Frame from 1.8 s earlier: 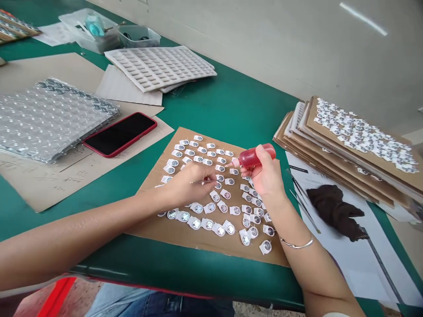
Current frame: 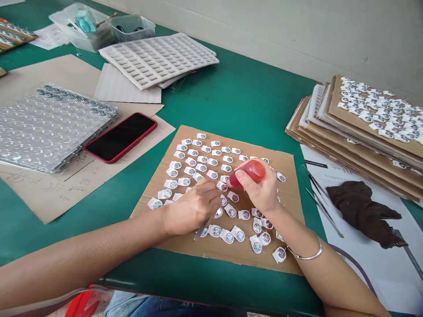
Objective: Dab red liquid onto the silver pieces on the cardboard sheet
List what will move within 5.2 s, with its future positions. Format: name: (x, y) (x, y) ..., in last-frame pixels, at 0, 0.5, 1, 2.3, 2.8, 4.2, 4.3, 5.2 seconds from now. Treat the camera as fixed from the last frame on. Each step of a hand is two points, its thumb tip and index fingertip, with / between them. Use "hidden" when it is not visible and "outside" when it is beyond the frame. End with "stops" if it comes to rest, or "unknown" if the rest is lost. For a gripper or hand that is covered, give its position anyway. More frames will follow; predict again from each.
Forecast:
red squeeze bottle: (247, 174) (245, 175) (245, 176) (247, 174) (249, 175) (260, 191) (261, 191) (256, 193)
metal tweezers: (202, 228) (202, 230) (202, 231) (203, 230) (203, 221) (201, 186) stops
left hand: (218, 201)/(210, 212) (218, 201)/(211, 212) (217, 201)/(211, 213) (219, 202)/(211, 211) (215, 203)/(211, 212) (215, 190)/(219, 196) stops
right hand: (236, 172)/(239, 169) (234, 173)/(239, 170) (234, 173)/(239, 170) (239, 169)/(243, 168) (237, 172)/(243, 169) (250, 192)/(260, 179) (250, 190)/(258, 182) (246, 192)/(254, 183)

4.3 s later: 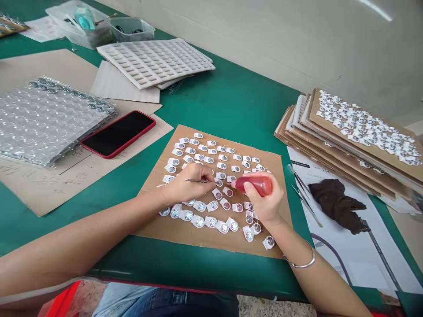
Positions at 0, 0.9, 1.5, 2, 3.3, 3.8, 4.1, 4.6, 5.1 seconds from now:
red squeeze bottle: (253, 184) (249, 185) (248, 189) (247, 189) (248, 187) (247, 189) (246, 188) (260, 179) (268, 151)
metal tweezers: (200, 180) (200, 182) (199, 181) (200, 182) (201, 178) (198, 174) (199, 173) (200, 175) (209, 175)
left hand: (212, 184)/(216, 189) (213, 184)/(216, 188) (213, 185)/(216, 188) (213, 185)/(215, 189) (212, 184)/(215, 187) (213, 183)/(214, 185) (213, 183)/(213, 185) (214, 183)/(214, 185) (221, 177)/(222, 179)
right hand: (244, 183)/(250, 176) (241, 185)/(247, 177) (239, 189)/(246, 180) (238, 189)/(245, 180) (241, 186)/(247, 179) (239, 188)/(245, 180) (237, 188)/(244, 179) (256, 175)/(260, 170) (272, 140)/(268, 145)

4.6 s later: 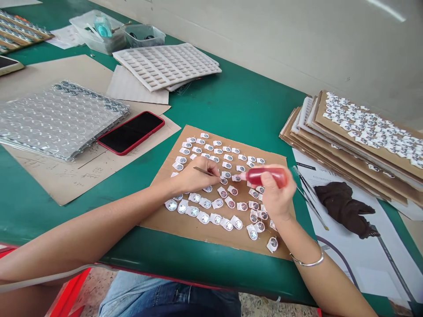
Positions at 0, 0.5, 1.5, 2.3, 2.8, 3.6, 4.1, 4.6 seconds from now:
red squeeze bottle: (266, 177) (274, 149) (267, 154) (250, 161) (250, 162) (265, 156) (289, 144) (308, 171)
metal tweezers: (206, 173) (216, 173) (216, 178) (211, 204) (211, 204) (212, 191) (212, 179) (217, 175)
left hand: (220, 180)/(220, 182) (227, 174)/(227, 177) (225, 177)/(223, 184) (222, 185)/(219, 193) (223, 186)/(220, 193) (224, 182)/(224, 189) (222, 176)/(223, 181) (223, 175)/(224, 182)
right hand: (262, 173)/(265, 168) (278, 139)/(273, 144) (263, 146)/(264, 148) (241, 159)/(247, 157) (241, 158)/(248, 157) (269, 146)/(262, 152) (310, 133)/(285, 139) (323, 169)/(315, 168)

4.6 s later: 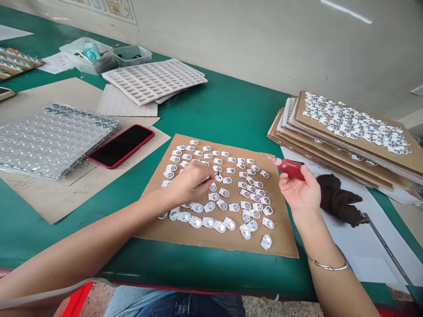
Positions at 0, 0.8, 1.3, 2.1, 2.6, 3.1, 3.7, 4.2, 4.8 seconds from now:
red squeeze bottle: (291, 168) (350, 175) (302, 172) (290, 174) stops
metal tweezers: (206, 180) (226, 196) (209, 196) (163, 173) (180, 172) (222, 186) (223, 183) (224, 189) (221, 187)
metal tweezers: (305, 202) (305, 202) (301, 197) (296, 189) (263, 198) (242, 198) (247, 191) (247, 197) (244, 195)
left hand: (211, 179)/(212, 186) (229, 198)/(224, 204) (221, 189)/(228, 190) (186, 165)/(184, 163) (193, 171)/(193, 170) (229, 188)/(231, 192) (230, 185)/(232, 190) (229, 190)/(230, 193) (229, 191)/(229, 194)
right hand: (303, 165)/(297, 165) (380, 177)/(358, 169) (303, 170)/(315, 161) (299, 192)/(300, 190) (273, 204)/(271, 203) (251, 202)/(248, 205) (254, 198)/(252, 200) (253, 201)/(251, 202) (251, 200)/(250, 200)

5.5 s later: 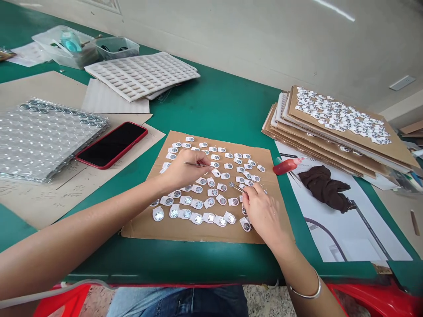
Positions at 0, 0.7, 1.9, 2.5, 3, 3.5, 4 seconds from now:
metal tweezers: (197, 165) (197, 172) (198, 175) (199, 175) (196, 170) (196, 175) (197, 178)
metal tweezers: (237, 188) (226, 172) stops
left hand: (211, 168)/(211, 171) (209, 172)/(211, 173) (207, 173)/(209, 178) (207, 174)/(209, 178) (206, 170)/(207, 174) (204, 174)/(205, 179) (203, 174)/(204, 181)
right hand: (247, 194)/(245, 192) (237, 170)/(232, 172) (235, 170)/(230, 172) (239, 172)/(230, 175) (238, 171)/(229, 175) (238, 168)/(229, 172) (233, 165)/(226, 169)

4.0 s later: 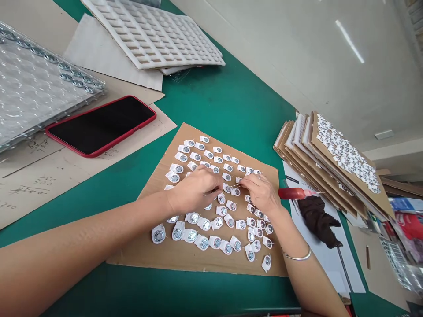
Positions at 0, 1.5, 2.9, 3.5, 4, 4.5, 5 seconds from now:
red squeeze bottle: (292, 194) (292, 194) (299, 192) (273, 173) (261, 177) (258, 178) (258, 180)
metal tweezers: (211, 191) (222, 186) (222, 197) (216, 204) (215, 210) stops
metal tweezers: (236, 186) (238, 186) (303, 232) stops
left hand: (219, 189)/(218, 197) (232, 191)/(232, 193) (230, 196)/(226, 207) (227, 197)/(228, 205) (228, 197)/(228, 207) stops
right hand: (249, 183)/(239, 183) (252, 184)/(240, 185) (297, 189)/(297, 189) (266, 168)/(261, 167) (250, 175)/(248, 176) stops

